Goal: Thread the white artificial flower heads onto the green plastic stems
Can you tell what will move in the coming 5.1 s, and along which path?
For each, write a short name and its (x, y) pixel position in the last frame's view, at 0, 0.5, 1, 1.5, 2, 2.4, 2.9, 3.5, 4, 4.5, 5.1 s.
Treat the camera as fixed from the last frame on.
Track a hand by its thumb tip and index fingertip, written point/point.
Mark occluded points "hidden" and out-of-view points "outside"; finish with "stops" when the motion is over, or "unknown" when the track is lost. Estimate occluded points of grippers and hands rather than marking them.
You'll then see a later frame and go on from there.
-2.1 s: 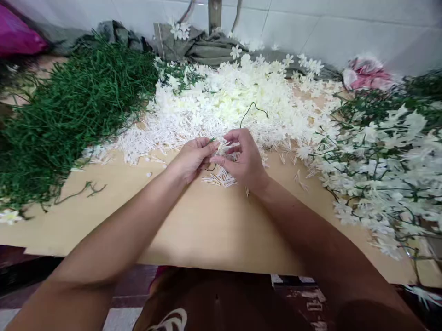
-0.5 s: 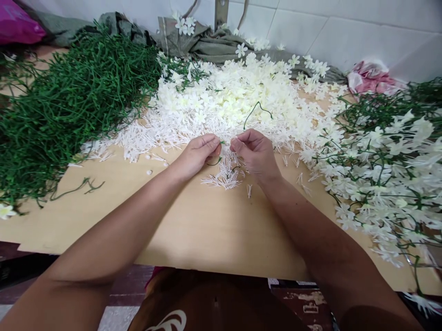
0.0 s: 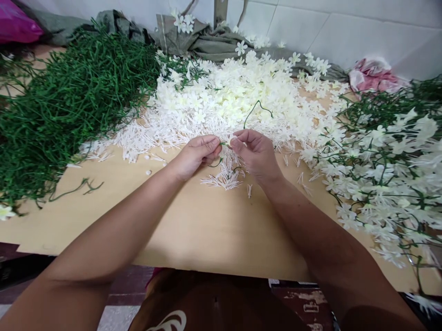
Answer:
green plastic stem: (219, 154) (220, 157) (218, 159) (219, 162) (220, 162) (226, 126) (241, 117) hidden hidden hidden hidden
green plastic stem: (258, 102) (258, 102) (258, 102) (258, 102) (258, 102) (258, 102) (258, 102) (258, 102) (262, 94) (226, 158) (180, 168)
white flower head: (231, 141) (227, 147) (226, 148) (227, 148) (227, 148) (248, 127) (269, 128) hidden hidden hidden hidden
left hand: (230, 138)/(213, 156) (234, 138)/(213, 157) (233, 141)/(214, 157) (235, 145)/(214, 162) (237, 146)/(218, 162) (214, 118)/(219, 136) (193, 112)/(209, 119) (228, 160)/(234, 158) (223, 142)/(229, 145) (195, 110)/(196, 113) (210, 161)/(209, 166)
right hand: (227, 138)/(234, 145) (219, 150)/(231, 153) (221, 155)/(230, 151) (217, 161)/(231, 156) (218, 157)/(232, 154) (242, 132)/(251, 129) (270, 134)/(278, 129) (286, 115)/(288, 97) (271, 98)/(266, 99) (228, 163)/(223, 156) (233, 154)/(228, 157)

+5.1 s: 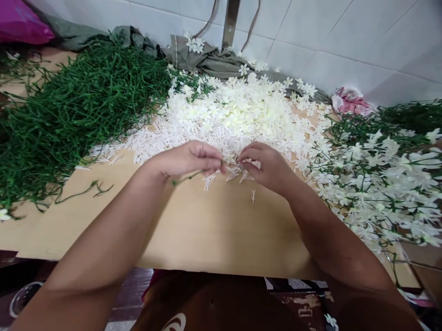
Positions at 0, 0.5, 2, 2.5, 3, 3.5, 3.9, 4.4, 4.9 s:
green plastic stem: (197, 173) (195, 220) (212, 164) (216, 127) (220, 141) (223, 158) (218, 158) (215, 154) (218, 159)
white flower head: hidden hidden hidden hidden hidden (243, 138) (238, 141) (232, 138) (239, 134)
left hand: (224, 168)/(223, 172) (222, 214)/(219, 223) (229, 145)/(224, 147) (229, 125)/(228, 122) (226, 108)/(217, 113) (237, 133)/(228, 142) (240, 135)/(222, 143) (227, 132)/(225, 136) (234, 140)/(234, 146)
right hand: (239, 162)/(235, 164) (218, 167)/(213, 170) (231, 154)/(233, 150) (245, 138)/(245, 140) (246, 135)/(246, 137) (244, 139)/(245, 141) stops

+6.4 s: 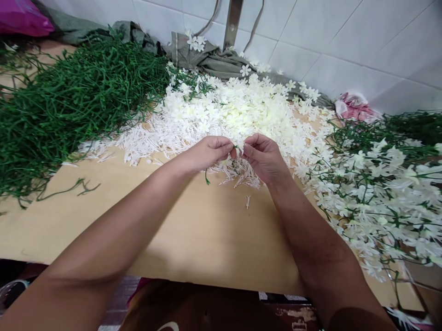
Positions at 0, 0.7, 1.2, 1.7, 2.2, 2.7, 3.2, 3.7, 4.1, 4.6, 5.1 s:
green plastic stem: (210, 165) (208, 170) (209, 173) (211, 172) (229, 144) (182, 130) (200, 171) (199, 171) (197, 165) (201, 155) (203, 157)
white flower head: (240, 145) (230, 155) (227, 155) (234, 149) (245, 145) (214, 172) (192, 191) (190, 191) (191, 187) (200, 183) (202, 182)
left hand: (235, 146)/(234, 159) (231, 149)/(223, 160) (226, 154)/(223, 162) (233, 145)/(227, 159) (238, 149)/(241, 150) (174, 92)/(185, 109) (221, 162)/(221, 159) (221, 164)/(219, 162) (220, 150)/(214, 153) (212, 148)/(210, 146) (215, 149)/(213, 144)
right hand: (242, 148)/(246, 145) (225, 160)/(236, 156) (222, 160)/(233, 159) (233, 151)/(239, 151) (247, 142)/(249, 145) (243, 181)/(239, 180) (245, 162)/(244, 164) (248, 155)/(245, 156) (251, 147)/(249, 148) (246, 154)/(244, 148) (245, 165)/(242, 168)

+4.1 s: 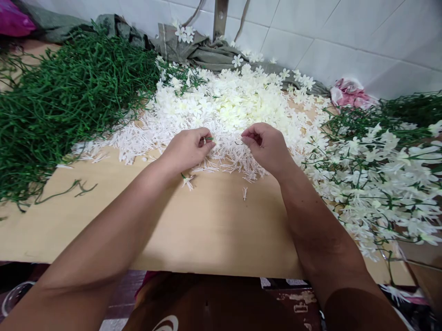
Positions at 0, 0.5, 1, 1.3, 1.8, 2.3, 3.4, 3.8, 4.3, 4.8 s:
green plastic stem: (192, 160) (196, 150) (197, 151) (198, 152) (201, 154) (207, 159) (203, 158) (200, 156) stops
white flower head: (188, 182) (196, 178) (199, 177) (201, 178) (207, 179) (212, 184) (204, 186) (197, 184) (198, 184) (195, 185)
left hand: (214, 144)/(209, 147) (206, 142)/(204, 140) (209, 143)/(207, 139) (212, 143)/(210, 140) (215, 141)/(214, 140) (221, 146)/(220, 146) (228, 141)/(222, 140) (228, 138)/(219, 143) (226, 138)/(217, 146) (225, 130)/(216, 150)
right hand: (245, 139)/(243, 140) (240, 147)/(238, 141) (240, 157)/(237, 161) (237, 149)/(235, 149) (231, 146)/(228, 148) (228, 146)/(226, 153) (227, 141)/(230, 145) (219, 150)/(226, 132) (222, 142)/(229, 145) (227, 141)/(236, 146)

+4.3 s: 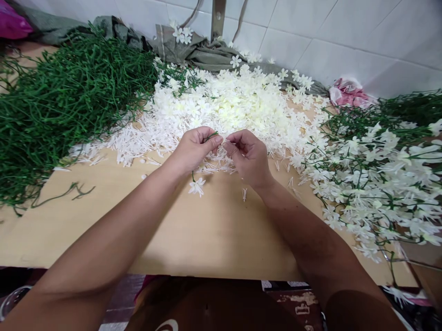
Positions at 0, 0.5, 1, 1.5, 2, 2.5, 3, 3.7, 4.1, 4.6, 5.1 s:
green plastic stem: (198, 158) (196, 160) (194, 165) (196, 166) (198, 169) (199, 170) (206, 166) (212, 168) stops
white flower head: (197, 186) (193, 187) (187, 189) (188, 189) (193, 193) (194, 194) (222, 188) (228, 182) (227, 182) (226, 185) (226, 185)
white flower head: (225, 141) (225, 142) (225, 148) (226, 147) (225, 147) (226, 151) (246, 135) (233, 143) (231, 145) (230, 154) (230, 153)
left hand: (224, 139)/(216, 147) (224, 131)/(214, 151) (233, 144)/(208, 160) (232, 143)/(212, 160) (229, 148)/(213, 161) (230, 149)/(214, 163) (226, 134)/(224, 155) (232, 153)/(228, 151) (228, 149)/(225, 149) (229, 155)/(227, 153) (228, 154)/(228, 153)
right hand: (221, 144)/(227, 146) (225, 142)/(235, 148) (224, 149)/(233, 153) (220, 153)/(230, 154) (221, 154)/(230, 155) (221, 157)/(227, 157) (250, 134)/(257, 135) (229, 151)/(236, 156) (232, 150)/(234, 151) (226, 156)/(238, 156) (230, 157)/(237, 156)

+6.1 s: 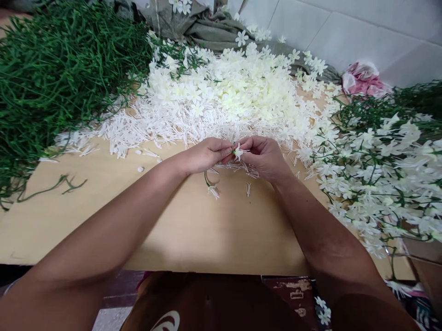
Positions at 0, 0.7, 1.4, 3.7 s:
white flower head: (213, 190) (204, 191) (202, 190) hidden
left hand: (238, 153)/(222, 162) (233, 154)/(219, 161) (227, 160)/(220, 165) (218, 118)/(223, 131)

